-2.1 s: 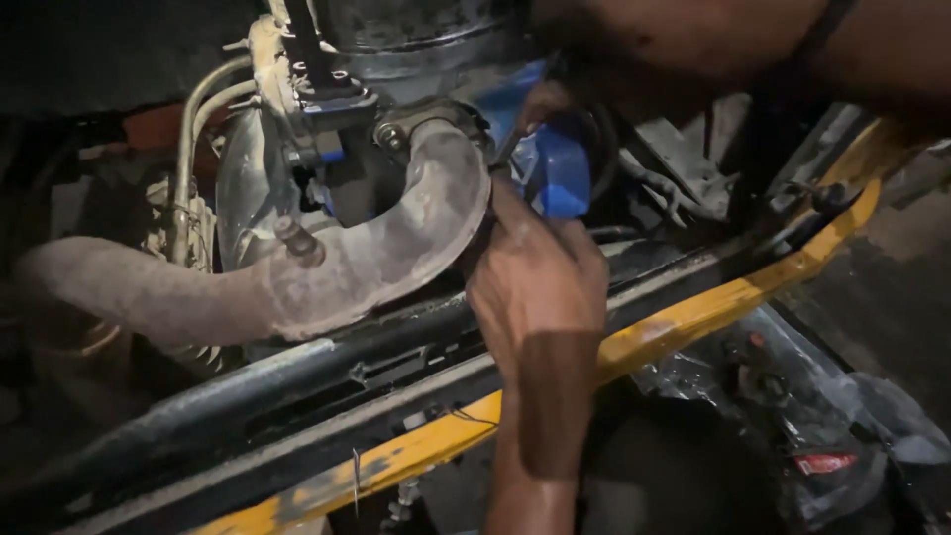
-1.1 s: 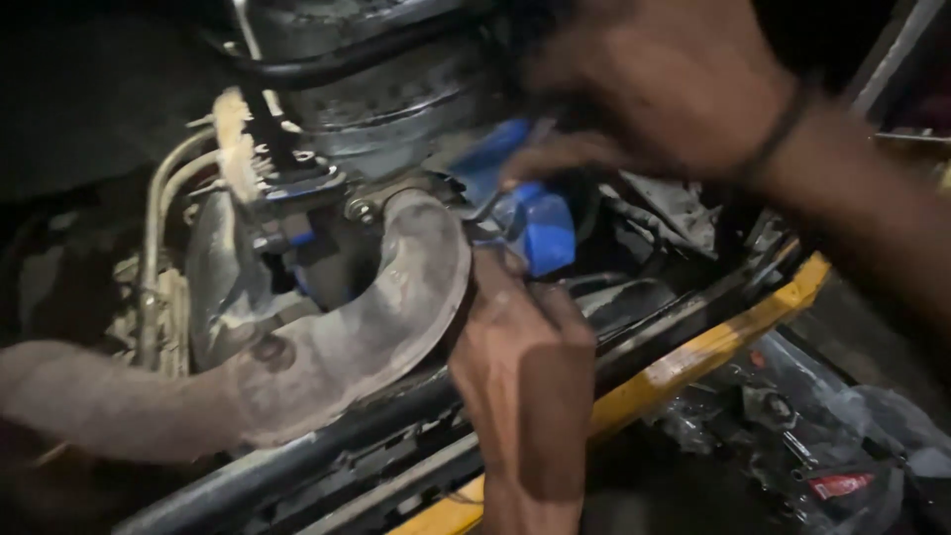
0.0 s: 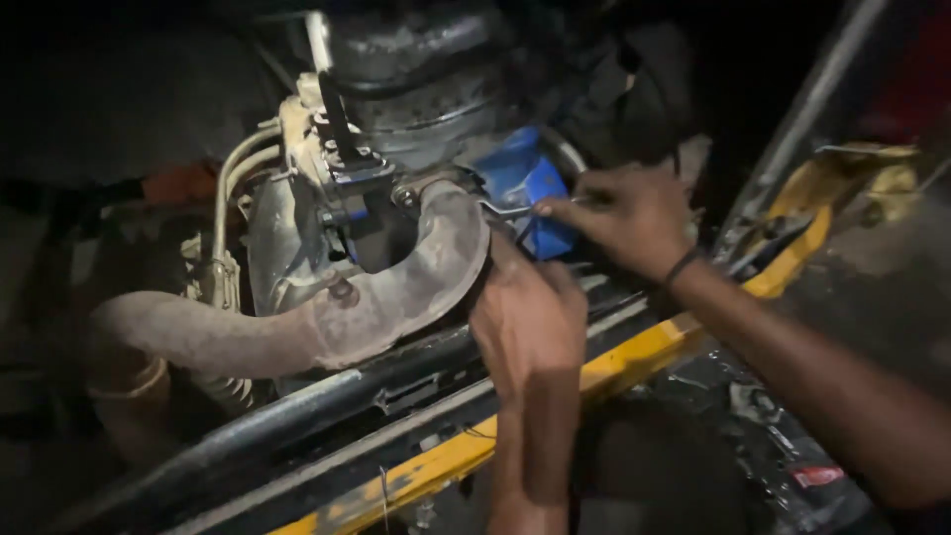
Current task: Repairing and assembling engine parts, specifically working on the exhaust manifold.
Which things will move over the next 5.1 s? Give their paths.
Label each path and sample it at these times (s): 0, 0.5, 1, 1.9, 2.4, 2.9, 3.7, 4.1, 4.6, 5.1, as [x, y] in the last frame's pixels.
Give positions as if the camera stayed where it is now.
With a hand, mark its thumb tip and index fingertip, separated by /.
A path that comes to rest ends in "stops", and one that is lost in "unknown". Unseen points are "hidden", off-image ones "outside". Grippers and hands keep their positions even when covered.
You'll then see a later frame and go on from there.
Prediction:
silver offset ring spanner: [585, 199] [556, 146] [543, 136] [566, 152] [524, 132] [562, 213] [554, 134] [564, 211] [528, 132] [566, 143]
left hand: [548, 256]/[484, 213] [548, 262]/[526, 260] [467, 170]/[416, 117] [468, 227]/[427, 162] [463, 230]/[421, 164] [467, 225]/[421, 164] [473, 226]/[429, 161] [482, 239]/[431, 166] [468, 234]/[424, 161] [482, 222]/[422, 161]
right hand: [546, 216]/[579, 196] [539, 188]/[585, 126] [538, 173]/[556, 119] [531, 214]/[558, 137] [541, 148]/[545, 110] [518, 228]/[554, 208] [543, 184]/[567, 131] [528, 233]/[561, 203] [551, 144]/[561, 114] [538, 192]/[566, 122]

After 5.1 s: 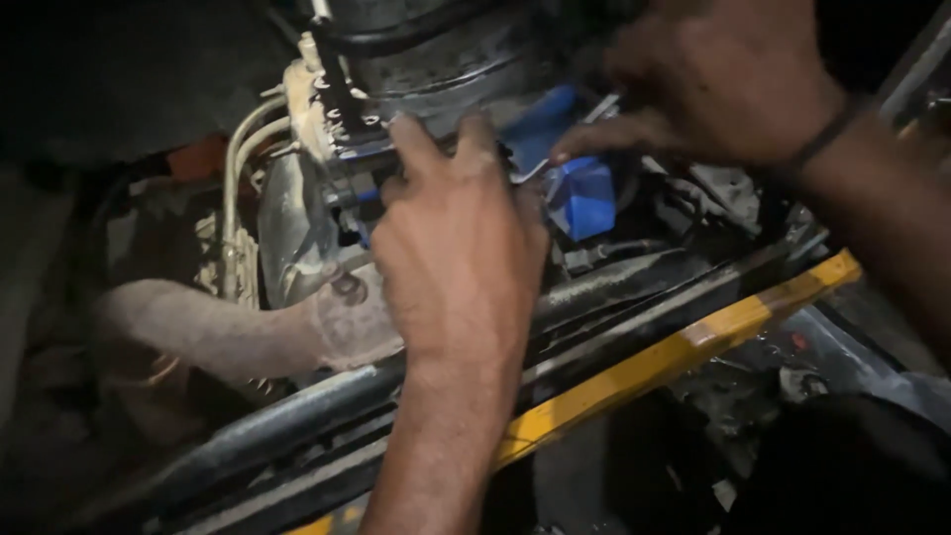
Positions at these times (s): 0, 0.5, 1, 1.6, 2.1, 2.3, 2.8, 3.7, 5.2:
silver offset ring spanner: [614, 101] [624, 142] [578, 101] [619, 166] [596, 80] [601, 75] [628, 152] [614, 185] [641, 147]
left hand: [523, 193]/[458, 126] [522, 213]/[468, 134] [505, 191]/[451, 137] [523, 204]/[452, 137] [506, 185]/[447, 131] [509, 188]/[447, 120] [523, 210]/[471, 133] [509, 213]/[451, 148] [531, 207]/[463, 147]
right hand: [581, 157]/[613, 77] [592, 181]/[625, 119] [568, 157]/[597, 79] [581, 200]/[613, 165] [574, 139]/[602, 82] [574, 151]/[608, 69] [580, 189]/[623, 143] [576, 210]/[614, 174] [600, 197]/[644, 142]

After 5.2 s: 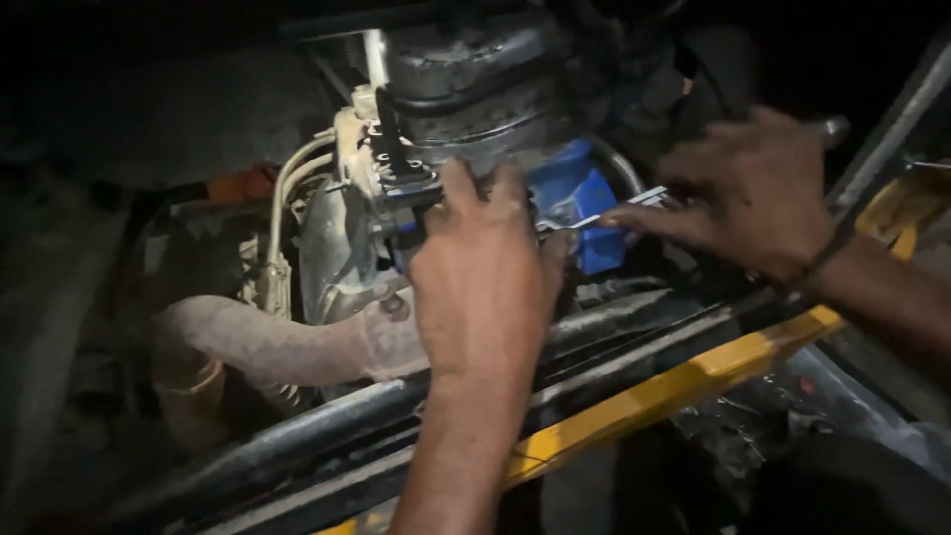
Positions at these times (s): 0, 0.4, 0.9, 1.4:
silver offset ring spanner: [663, 192] [611, 150] [658, 223] [638, 144]
left hand: [561, 239]/[504, 182] [543, 232]/[498, 182] [558, 245]/[500, 178] [549, 254]/[506, 198]
right hand: [622, 234]/[666, 187] [598, 201]/[629, 124] [612, 243]/[651, 224] [600, 223]/[641, 151]

